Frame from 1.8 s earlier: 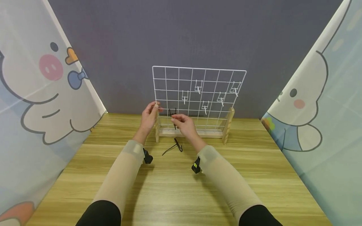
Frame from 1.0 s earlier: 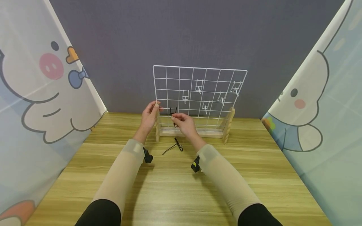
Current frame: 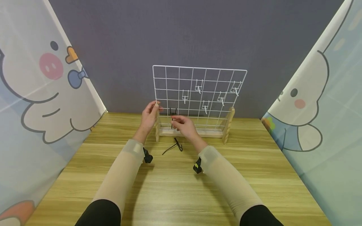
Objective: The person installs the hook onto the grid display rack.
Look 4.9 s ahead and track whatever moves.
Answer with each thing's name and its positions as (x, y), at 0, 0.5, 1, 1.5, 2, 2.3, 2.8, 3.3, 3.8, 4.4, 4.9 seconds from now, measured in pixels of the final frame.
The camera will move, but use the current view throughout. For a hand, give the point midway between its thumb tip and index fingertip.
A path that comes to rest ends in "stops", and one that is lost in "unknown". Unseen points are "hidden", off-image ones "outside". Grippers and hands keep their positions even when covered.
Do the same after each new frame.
black metal display hook: (176, 144) (176, 144) (176, 144) (176, 144) (176, 145) (176, 145) (183, 149) (189, 151) (196, 156) stops
right hand: (169, 119) (175, 125) (183, 140) (181, 150) (180, 150) (180, 149) (188, 149) (195, 150) (198, 150) (201, 151) (200, 159)

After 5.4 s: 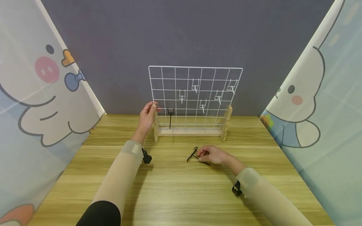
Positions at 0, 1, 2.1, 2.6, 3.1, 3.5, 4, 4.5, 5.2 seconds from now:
black metal display hook: (195, 156) (195, 156) (212, 133) (215, 127) (215, 120) (213, 116) stops
right hand: (198, 160) (197, 161) (213, 137) (216, 131) (215, 124) (213, 119) (213, 119) (213, 119) (216, 124)

